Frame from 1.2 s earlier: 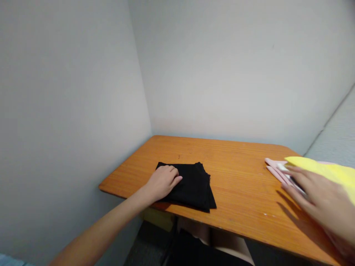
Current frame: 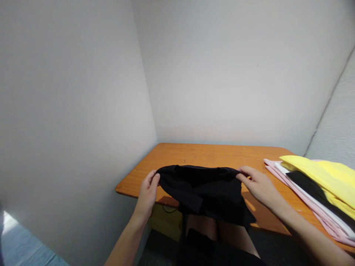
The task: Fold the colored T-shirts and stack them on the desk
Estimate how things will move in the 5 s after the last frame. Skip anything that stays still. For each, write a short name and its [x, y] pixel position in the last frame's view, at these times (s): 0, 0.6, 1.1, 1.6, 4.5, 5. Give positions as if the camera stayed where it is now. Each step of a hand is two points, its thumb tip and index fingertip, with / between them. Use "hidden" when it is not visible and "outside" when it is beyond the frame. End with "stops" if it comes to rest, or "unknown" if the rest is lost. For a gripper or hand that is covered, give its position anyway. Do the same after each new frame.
black T-shirt with logo: [205, 192] [227, 190] [220, 186] [210, 183] [186, 180] [185, 182]
left hand: [160, 173]/[162, 175] [106, 107]/[112, 102] [174, 120]/[173, 119] [188, 156]/[185, 153] [163, 187]/[160, 186] [158, 192]/[155, 195]

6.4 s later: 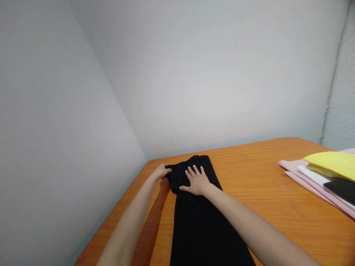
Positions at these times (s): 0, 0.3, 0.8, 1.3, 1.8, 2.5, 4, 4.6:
black T-shirt with logo: [202, 214] [204, 202] [208, 231] [208, 231] [208, 231] outside [219, 241] [265, 262]
left hand: [171, 169]/[170, 171] [183, 163]/[180, 166] [196, 178]/[193, 168] [187, 177]/[189, 167] outside outside [211, 244]/[201, 214] [243, 233]/[224, 219]
right hand: [180, 186]/[186, 170] [168, 213]/[179, 191] [168, 227]/[179, 198] outside outside outside [226, 249]/[225, 211] outside/[315, 259]

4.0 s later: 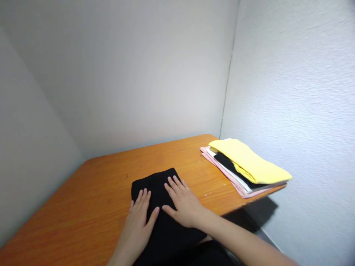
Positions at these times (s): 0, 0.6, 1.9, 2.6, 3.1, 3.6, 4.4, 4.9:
yellow T-shirt: [250, 162] [250, 162] [250, 162] [263, 207] [179, 141] [105, 84] [49, 172] [49, 172]
black T-shirt with logo: [161, 207] [183, 203] [242, 156] [259, 174] [178, 144] [96, 114] [62, 187] [62, 187]
pink T-shirt: [230, 179] [230, 179] [230, 179] [241, 211] [191, 157] [149, 113] [142, 147] [136, 170]
stack of folded T-shirts: [239, 173] [239, 173] [239, 173] [255, 197] [186, 146] [128, 103] [97, 143] [79, 165]
left hand: [154, 209]/[148, 194] [174, 190]/[164, 188] [229, 154]/[221, 145] [239, 169]/[232, 157] [164, 189]/[163, 174] [84, 238]/[86, 227] [83, 241]/[84, 228] [82, 238]/[82, 228]
right hand: [164, 207]/[166, 184] [206, 198]/[204, 191] [251, 156]/[259, 160] [277, 184]/[276, 188] unknown

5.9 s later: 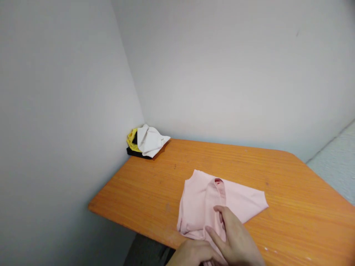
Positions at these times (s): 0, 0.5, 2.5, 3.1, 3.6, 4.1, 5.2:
pink T-shirt: [216, 207] [224, 207] hidden hidden hidden [288, 246] [248, 213]
right hand: [215, 227]/[215, 215] [211, 235]/[216, 234] unknown

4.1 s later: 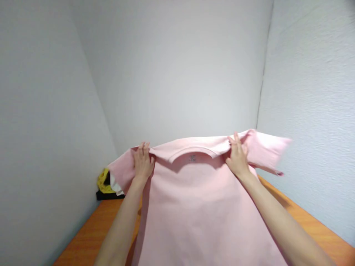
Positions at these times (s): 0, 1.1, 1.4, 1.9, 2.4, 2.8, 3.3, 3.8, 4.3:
pink T-shirt: [200, 207] [208, 214] [211, 210] [211, 210] [211, 210] [211, 210] [211, 210] [211, 210] [214, 221]
left hand: [154, 157]/[150, 148] [172, 183]/[169, 176] [176, 182]/[172, 177] [178, 181]/[175, 173] [179, 251]/[179, 225] [201, 244]/[199, 220] [206, 242]/[202, 220] [207, 241]/[202, 220] outside
right hand: [223, 155]/[227, 143] [232, 175]/[237, 170] [228, 176]/[234, 171] [235, 174]/[237, 167] [306, 249]/[323, 263] [243, 232]/[242, 214] [213, 245]/[210, 219] [296, 242]/[294, 231] outside

